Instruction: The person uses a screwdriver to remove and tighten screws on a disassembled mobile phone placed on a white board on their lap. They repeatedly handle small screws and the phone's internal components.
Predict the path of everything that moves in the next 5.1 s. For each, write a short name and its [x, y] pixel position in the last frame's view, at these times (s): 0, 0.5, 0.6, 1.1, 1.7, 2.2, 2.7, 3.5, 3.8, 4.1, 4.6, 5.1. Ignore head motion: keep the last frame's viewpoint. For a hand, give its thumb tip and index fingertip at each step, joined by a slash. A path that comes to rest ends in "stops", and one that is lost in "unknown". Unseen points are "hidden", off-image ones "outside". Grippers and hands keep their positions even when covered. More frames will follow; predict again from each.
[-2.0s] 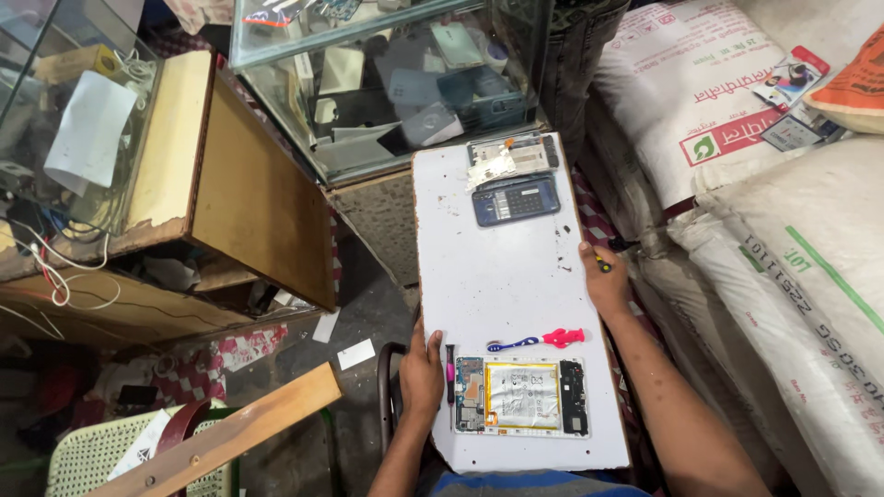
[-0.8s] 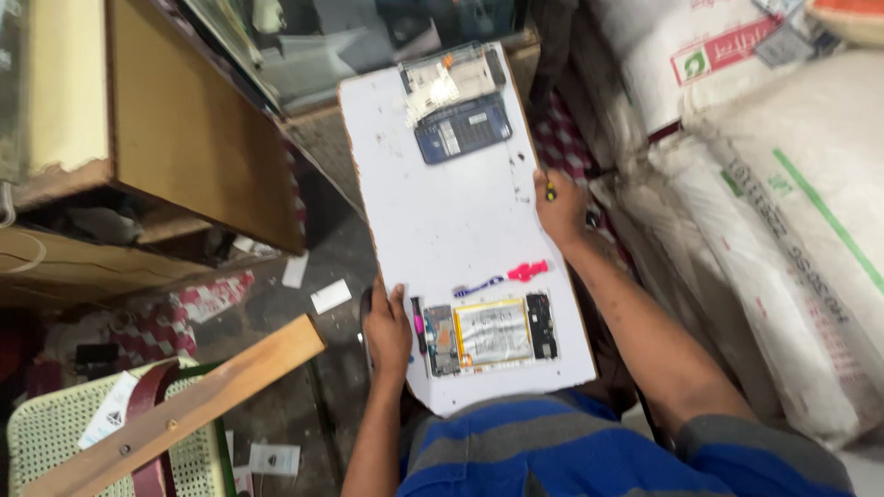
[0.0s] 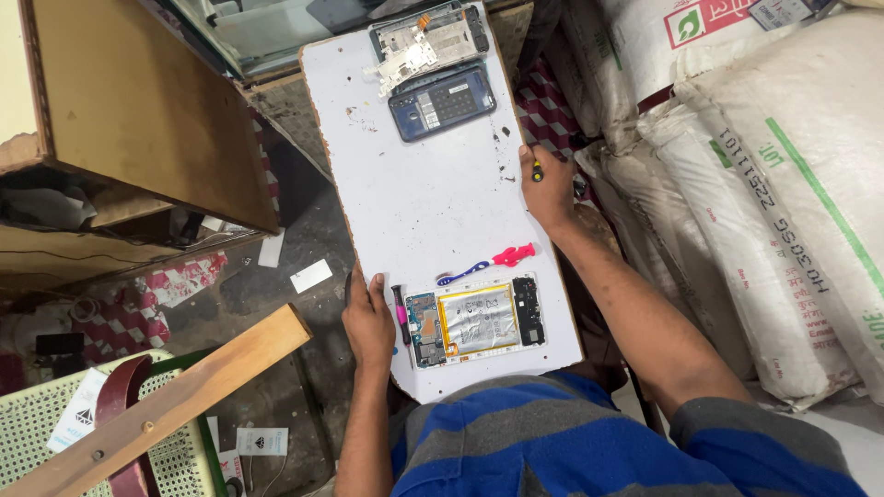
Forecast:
white rectangular board: [439, 204] [434, 205] [435, 203] [430, 198] [431, 202] [429, 199] [428, 202] [431, 201] [425, 190] [440, 233] stops
yellow and black screwdriver: [536, 167] [529, 171] [531, 170] [530, 165] [524, 177] [526, 172] [525, 173] [524, 173] [529, 160] [564, 175] [558, 309] [533, 344]
left hand: [377, 276]/[360, 261] [374, 277]/[360, 269] [374, 275]/[360, 267] [360, 237]/[330, 213] [387, 48]/[387, 41] [388, 45]/[390, 41] [392, 48]/[391, 49] [377, 39]/[374, 26] [365, 192]/[356, 195] [392, 289]/[382, 286] [415, 317]/[393, 312] [420, 328]/[394, 317]
right hand: [520, 147]/[532, 168] [516, 149]/[526, 167] [518, 150]/[525, 167] [519, 146]/[524, 149] [515, 156]/[519, 152] [514, 152]/[518, 149] [514, 155]/[517, 152] [515, 154]/[518, 150] [512, 143]/[516, 138] [544, 160]/[551, 141] [584, 304]/[526, 296] [515, 352]/[515, 333]

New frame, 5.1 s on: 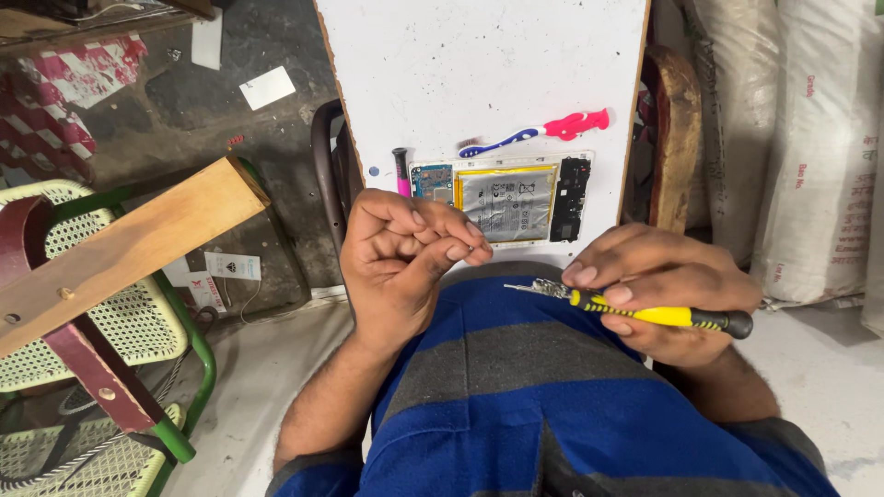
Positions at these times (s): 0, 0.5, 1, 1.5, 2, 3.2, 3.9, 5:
yellow and black screwdriver: [642, 312] [655, 267] [641, 294] [638, 294] [635, 299] [636, 275] [673, 226] [661, 222]
tiny screw: hidden [448, 250] [498, 277] [498, 273] [501, 270] [545, 263] [607, 211] [609, 198]
left hand: [453, 238]/[416, 219] [465, 254]/[430, 233] [478, 272]/[443, 249] [486, 270]/[451, 252] [488, 270]/[454, 258] [539, 274]/[533, 254] [533, 235]/[547, 194] [535, 234]/[562, 148]
right hand: [610, 317]/[613, 288] [621, 276]/[737, 213] [614, 269]/[710, 266] [616, 291]/[662, 273] [709, 306]/[624, 301] [632, 287]/[688, 251] [662, 228]/[730, 207] [642, 223]/[705, 212]

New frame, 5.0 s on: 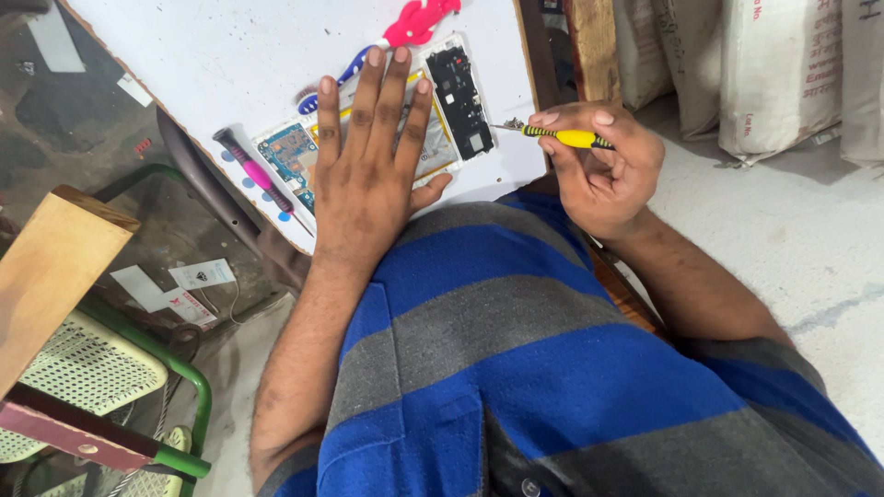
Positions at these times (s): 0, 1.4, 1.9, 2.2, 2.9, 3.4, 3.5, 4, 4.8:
yellow and black screwdriver: [559, 135] [539, 161] [529, 164] [522, 166] [519, 161] [511, 146] [510, 143] [503, 130] [517, 130]
left hand: [446, 185]/[423, 79] [456, 161]/[461, 138] [455, 159]/[462, 138] [455, 157]/[460, 140] [454, 161]/[460, 142] [460, 152]/[479, 117] [446, 144]/[468, 113] [447, 171]/[465, 129] [459, 167]/[473, 127]
right hand: [547, 141]/[597, 112] [530, 161]/[560, 146] [520, 164]/[546, 156] [523, 175]/[516, 174] [502, 176]/[521, 147] [507, 171]/[516, 166] [519, 156]/[503, 155] [502, 139]/[494, 112] [498, 134]/[506, 103]

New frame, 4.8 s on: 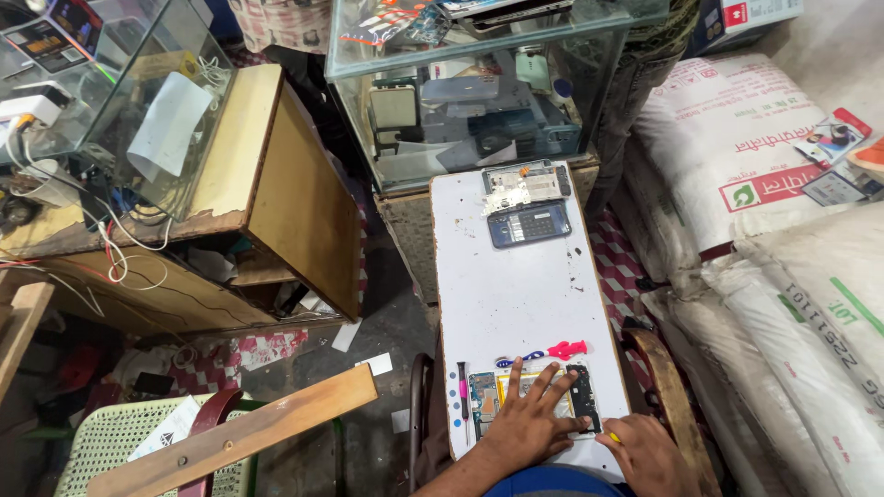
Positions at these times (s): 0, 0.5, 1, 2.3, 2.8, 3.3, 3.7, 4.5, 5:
yellow and black screwdriver: [612, 438] [618, 436] [607, 431] [632, 417] [630, 415] [620, 419] stops
left hand: [570, 450]/[584, 426] [576, 449]/[592, 426] [578, 448]/[590, 425] [580, 441]/[594, 418] [579, 434]/[593, 412] [581, 439]/[594, 416] stops
right hand: [599, 439]/[606, 416] [603, 445]/[619, 414] [614, 447]/[609, 423] [620, 427]/[639, 392] [617, 422]/[634, 392] [609, 426]/[618, 401] [613, 431]/[619, 410] [612, 429]/[627, 399] [619, 427]/[620, 403]

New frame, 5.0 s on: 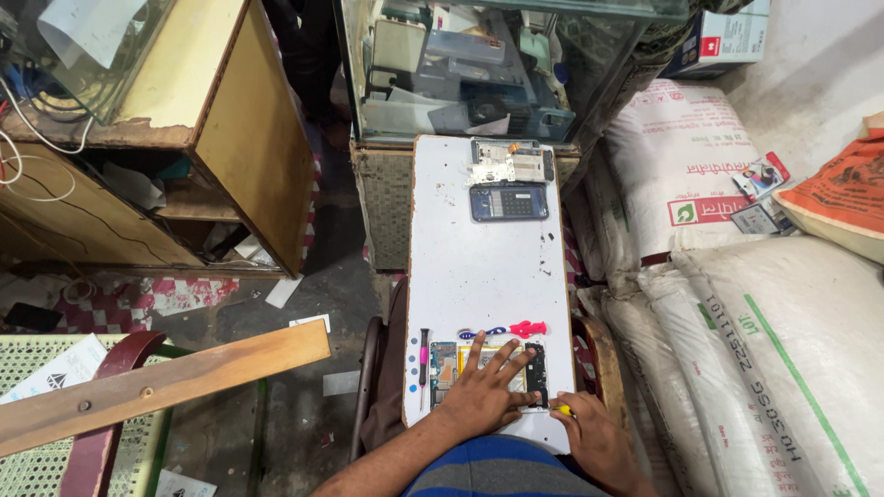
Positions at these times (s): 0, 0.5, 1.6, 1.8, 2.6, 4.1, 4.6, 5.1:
yellow and black screwdriver: [562, 410] [564, 409] [568, 407] [564, 407] [567, 404] [564, 408] [562, 405] [589, 410]
left hand: [519, 423]/[535, 401] [521, 421]/[538, 400] [523, 419]/[536, 400] [522, 419]/[537, 399] [523, 419]/[536, 399] [530, 418]/[545, 398] [537, 400]/[539, 391] [532, 406]/[543, 396]
right hand: [554, 416]/[562, 394] [552, 415]/[566, 393] [553, 412]/[573, 389] [550, 411]/[568, 389] [554, 413]/[571, 383] [576, 419]/[581, 418] [584, 416]/[575, 409] [584, 414]/[586, 402]

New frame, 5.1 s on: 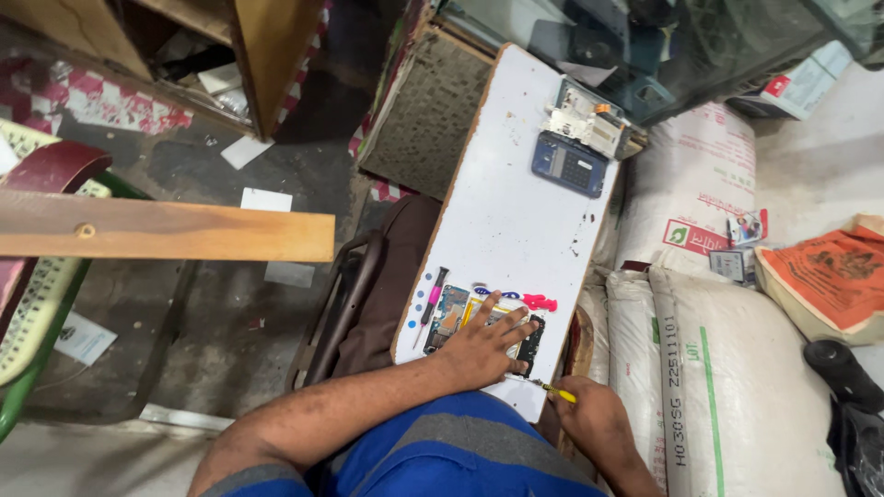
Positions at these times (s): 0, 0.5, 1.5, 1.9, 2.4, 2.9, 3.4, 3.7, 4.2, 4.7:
yellow and black screwdriver: [561, 393] [539, 386] [541, 409] [531, 400] [541, 408] [571, 403] [566, 385] [562, 384] [564, 422] [557, 431]
left hand: [513, 374]/[524, 368] [521, 374]/[517, 350] [507, 373]/[521, 349] [494, 373]/[504, 372] [505, 371]/[503, 369] [489, 359]/[514, 365] [506, 377]/[521, 371] [501, 376]/[516, 376] [525, 381]/[538, 359] [532, 403]/[536, 389]
right hand: [555, 396]/[560, 386] [560, 411]/[548, 398] [537, 415]/[539, 398] [537, 426]/[537, 414] [534, 408]/[542, 408] [565, 399]/[560, 398] [569, 392]/[559, 385] [569, 395]/[561, 386] [559, 422]/[553, 409] [546, 430]/[556, 409]

